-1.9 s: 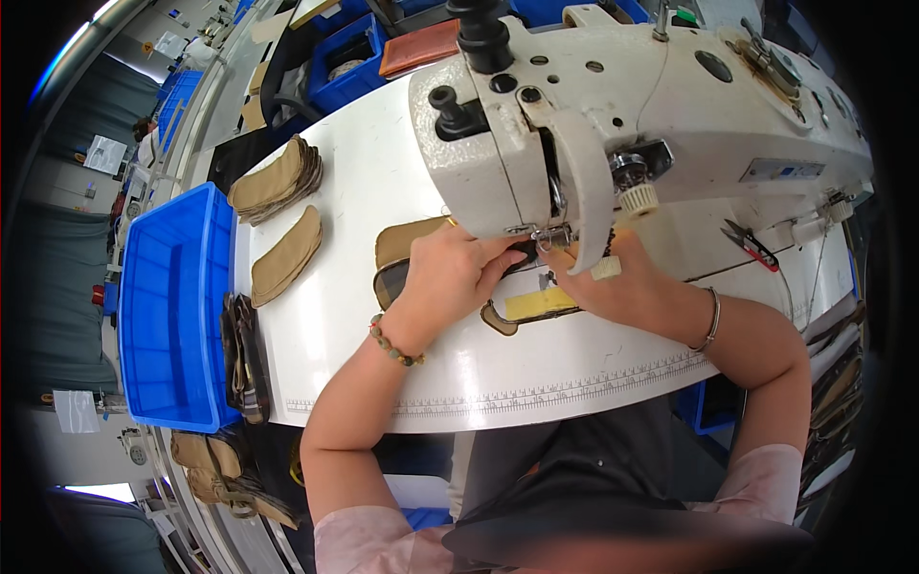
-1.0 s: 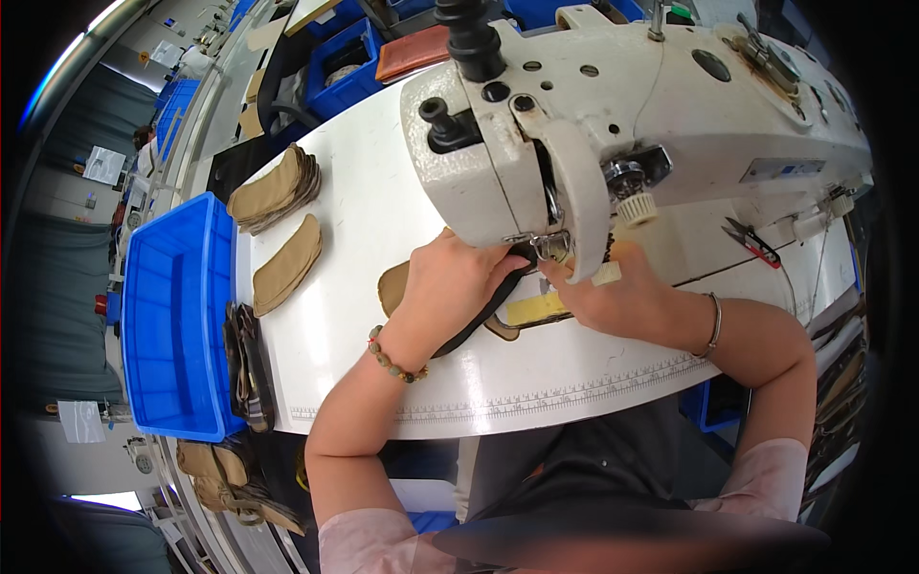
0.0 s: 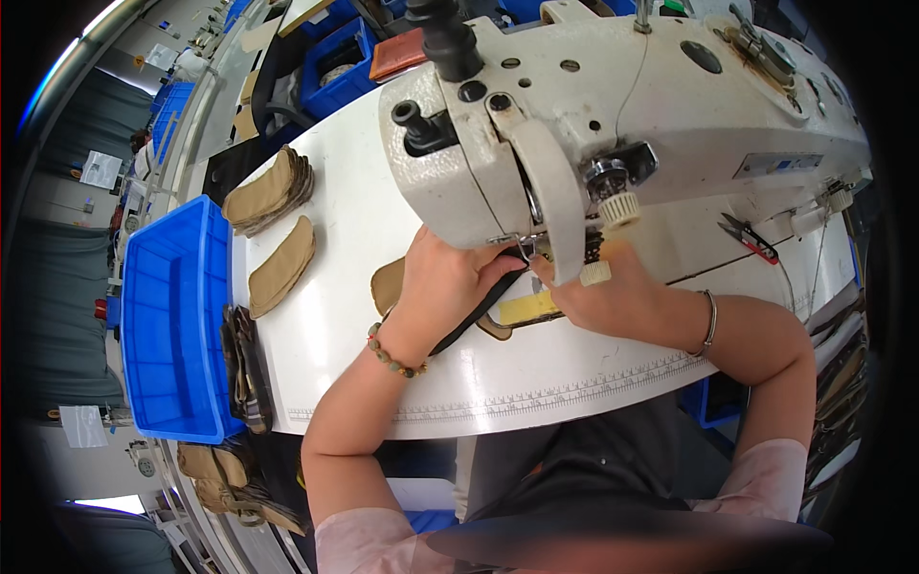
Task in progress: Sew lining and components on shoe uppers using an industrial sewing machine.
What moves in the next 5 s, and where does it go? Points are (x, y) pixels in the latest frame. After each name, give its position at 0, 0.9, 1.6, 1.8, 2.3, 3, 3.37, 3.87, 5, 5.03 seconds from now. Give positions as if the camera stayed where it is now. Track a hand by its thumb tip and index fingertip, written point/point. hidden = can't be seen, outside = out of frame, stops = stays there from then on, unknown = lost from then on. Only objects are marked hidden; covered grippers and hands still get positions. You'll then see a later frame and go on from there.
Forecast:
plaid shoe upper with tan lining: (459, 301) (465, 315) (487, 336) (495, 340) (507, 336) (497, 335) (490, 335) (509, 339) (512, 313) (513, 314)
left hand: (512, 270)/(511, 241) (508, 256)/(503, 237) (516, 252)/(485, 242) (510, 255)/(481, 239) (505, 253)/(478, 240) (501, 256)/(477, 238) (497, 258)/(485, 237) (509, 314)/(529, 279) (518, 347)/(533, 316) (519, 347)/(534, 317)
right hand: (563, 284)/(533, 259) (557, 291)/(557, 281) (559, 311)/(554, 300) (550, 313)/(549, 301) (547, 311)/(551, 303) (541, 356)/(544, 341) (547, 356)/(543, 329) (549, 350)/(543, 326) (555, 382)/(552, 357) (555, 383)/(553, 359)

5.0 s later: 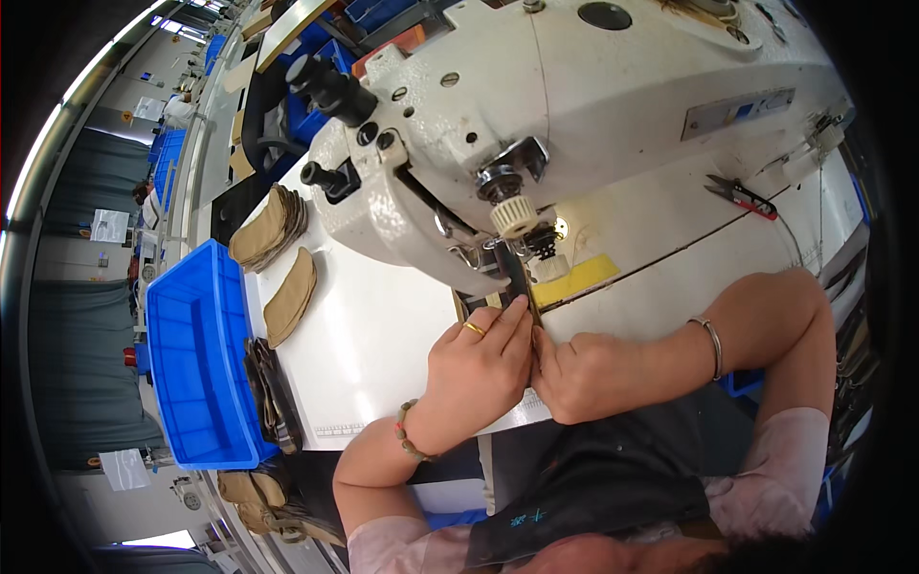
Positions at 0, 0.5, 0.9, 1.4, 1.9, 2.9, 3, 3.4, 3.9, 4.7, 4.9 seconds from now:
plaid shoe upper with tan lining: (505, 313) (495, 279) (497, 275) (501, 275) (489, 260) (483, 254) (487, 251) (478, 256) (478, 249) (482, 256) (485, 253)
left hand: (516, 344)/(525, 313) (519, 317)/(523, 287) (498, 345)/(511, 292) (508, 328)/(520, 301) (501, 288)/(509, 260) (495, 270)/(431, 243) (487, 265)/(433, 236) (499, 281)/(484, 299) (511, 284)/(509, 259) (499, 285)/(510, 267) (499, 280)/(509, 265)
right hand: (558, 375)/(552, 352) (556, 347)/(549, 324) (551, 334)/(546, 309) (559, 354)/(560, 336) (548, 316)/(532, 290) (550, 261)/(524, 246) (554, 259)/(528, 245) (549, 266)/(529, 253) (547, 272)/(535, 259) (552, 308)/(531, 282) (553, 308)/(529, 280)

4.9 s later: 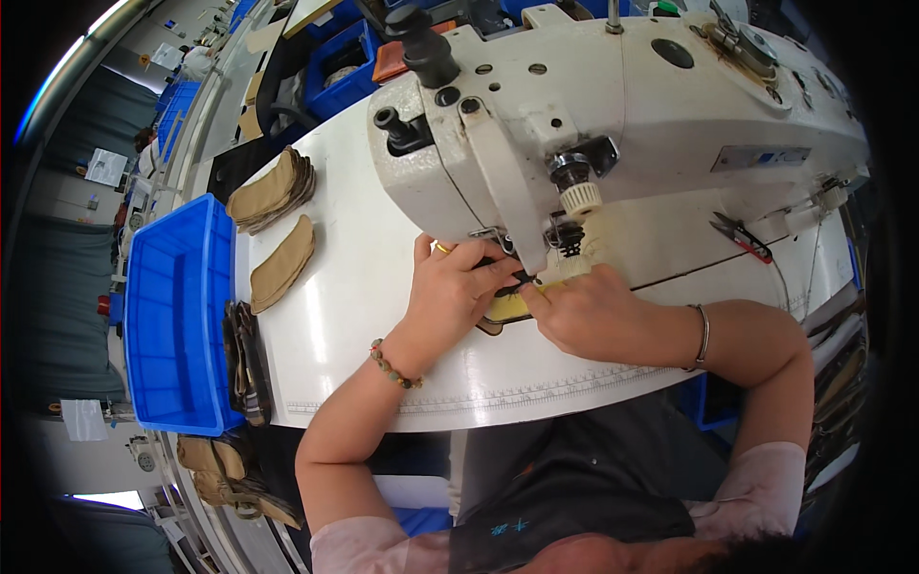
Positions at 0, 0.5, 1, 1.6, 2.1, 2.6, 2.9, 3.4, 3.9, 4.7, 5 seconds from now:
plaid shoe upper with tan lining: (491, 250) (491, 246) (491, 251) (495, 250) (495, 253) (494, 250) (492, 251) (493, 253) (476, 253) (427, 267) (430, 271)
left hand: (500, 279)/(514, 265) (503, 253)/(504, 236) (513, 259)/(510, 236) (519, 246)/(514, 227) (518, 254)/(516, 234) (509, 258)/(512, 237) (510, 259)/(513, 241) (503, 259)/(510, 242) (503, 244)/(486, 242) (501, 244)/(473, 241) (483, 244)/(481, 228)
right hand: (549, 313)/(530, 283) (549, 289)/(523, 259) (550, 293)/(525, 264) (541, 258)/(535, 251) (523, 257)/(515, 240) (565, 283)/(532, 253) (550, 266)/(534, 247) (561, 287)/(530, 254) (552, 290)/(560, 290) (550, 299)/(559, 298) (547, 297)/(555, 296)

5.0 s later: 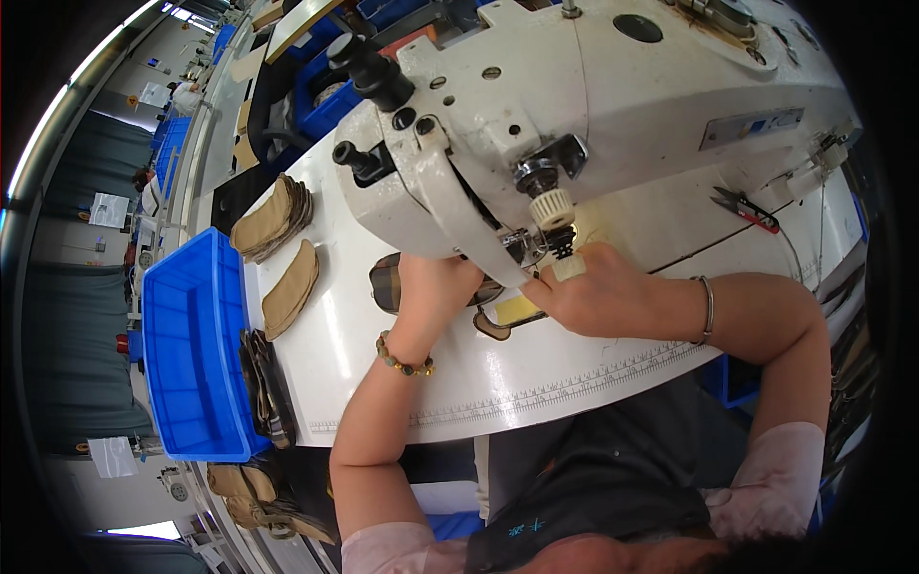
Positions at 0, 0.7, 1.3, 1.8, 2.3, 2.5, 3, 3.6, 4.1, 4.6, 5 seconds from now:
plaid shoe upper with tan lining: (434, 281) (430, 277) (431, 277) (435, 281) (443, 279) (454, 287) (468, 302) (476, 320) (475, 313) (475, 303) (467, 303)
left hand: (484, 248)/(480, 232) (494, 290)/(503, 267) (481, 291)/(512, 261) (484, 288)/(514, 261) (471, 274)/(486, 254) (459, 261)/(475, 240) (463, 262)/(480, 253) (497, 282)/(506, 262) (491, 275)/(507, 250) (484, 286)/(518, 259) (494, 297)/(516, 267)
right hand: (553, 294)/(561, 293) (556, 298)/(562, 294) (552, 296)/(550, 291) (553, 296)/(557, 292) (558, 291)/(564, 289) (550, 286)/(538, 279) (551, 320)/(531, 307) (545, 288)/(538, 283) (555, 297)/(541, 289) (548, 306)/(535, 288) (549, 310)/(540, 296)

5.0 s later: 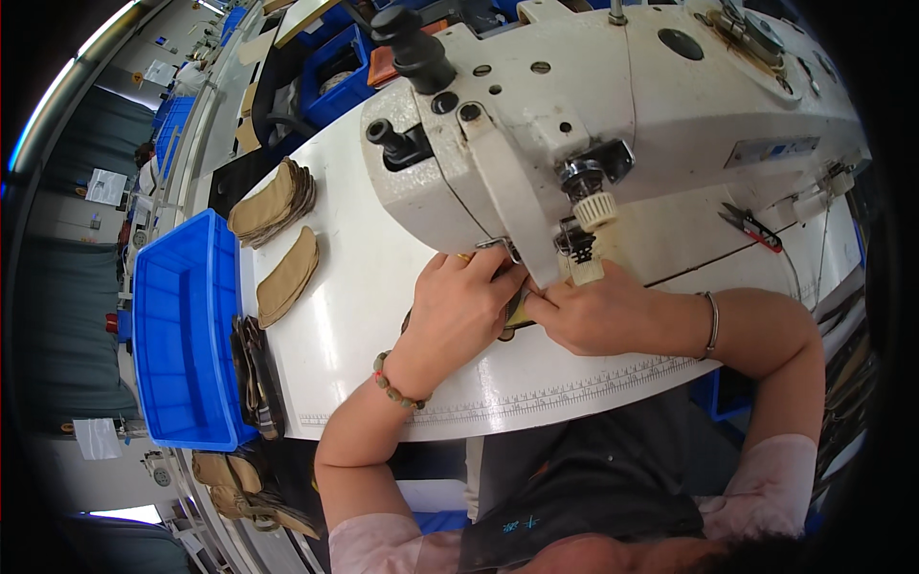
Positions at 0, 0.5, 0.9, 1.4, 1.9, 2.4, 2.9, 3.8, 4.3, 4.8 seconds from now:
plaid shoe upper with tan lining: (471, 301) (477, 308) (483, 319) (491, 325) (500, 333) (510, 332) (518, 337) (509, 319) (508, 301) (507, 301)
left hand: (497, 297)/(523, 268) (500, 286)/(522, 261) (507, 286)/(517, 257) (508, 292)/(513, 256) (511, 294)/(514, 256) (498, 281)/(505, 260) (515, 296)/(523, 274) (497, 318)/(519, 297) (517, 339)/(535, 313) (517, 335)/(539, 313)
right hand: (552, 314)/(545, 299) (549, 311)/(555, 307) (548, 304)/(554, 299) (549, 300)/(548, 290) (551, 297)/(548, 286) (553, 294)/(555, 285) (553, 384)/(564, 326) (547, 385)/(557, 319) (571, 371)/(566, 347) (567, 368)/(564, 347)

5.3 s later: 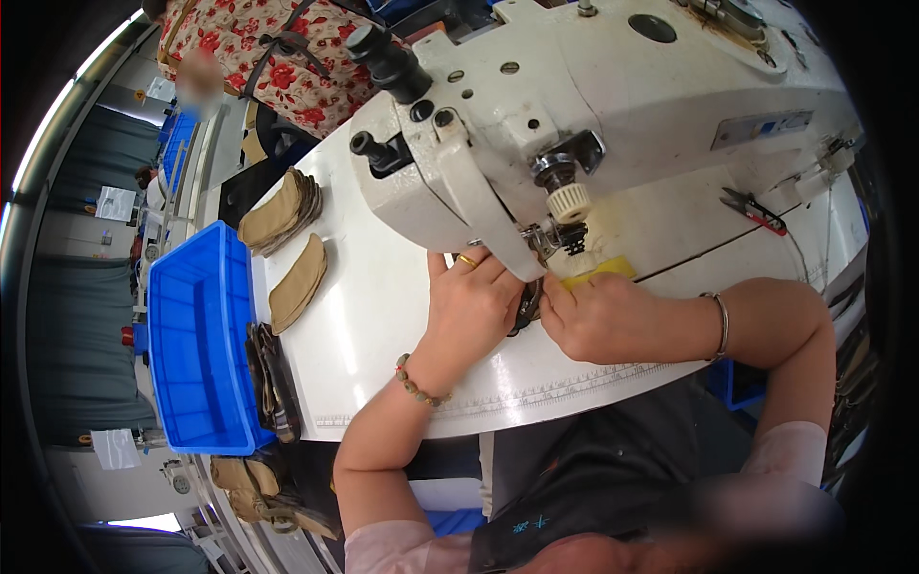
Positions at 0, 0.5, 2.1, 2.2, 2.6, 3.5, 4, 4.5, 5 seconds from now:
plaid shoe upper with tan lining: (517, 284) (499, 262) (490, 254) (490, 254) (493, 259) (506, 254) (494, 256) (476, 251) (455, 248)
left hand: (516, 283)/(528, 262) (515, 314)/(527, 283) (523, 301)/(528, 284) (523, 299)/(528, 282) (528, 310)/(533, 296) (528, 286)/(533, 272) (495, 273)/(508, 256) stops
right hand: (564, 319)/(560, 296) (572, 320)/(561, 296) (563, 308)/(554, 289) (560, 307)/(551, 287) (568, 330)/(552, 304) (560, 322)/(549, 302) (557, 304)/(543, 284) (559, 311)/(548, 290) (560, 303)/(555, 291)

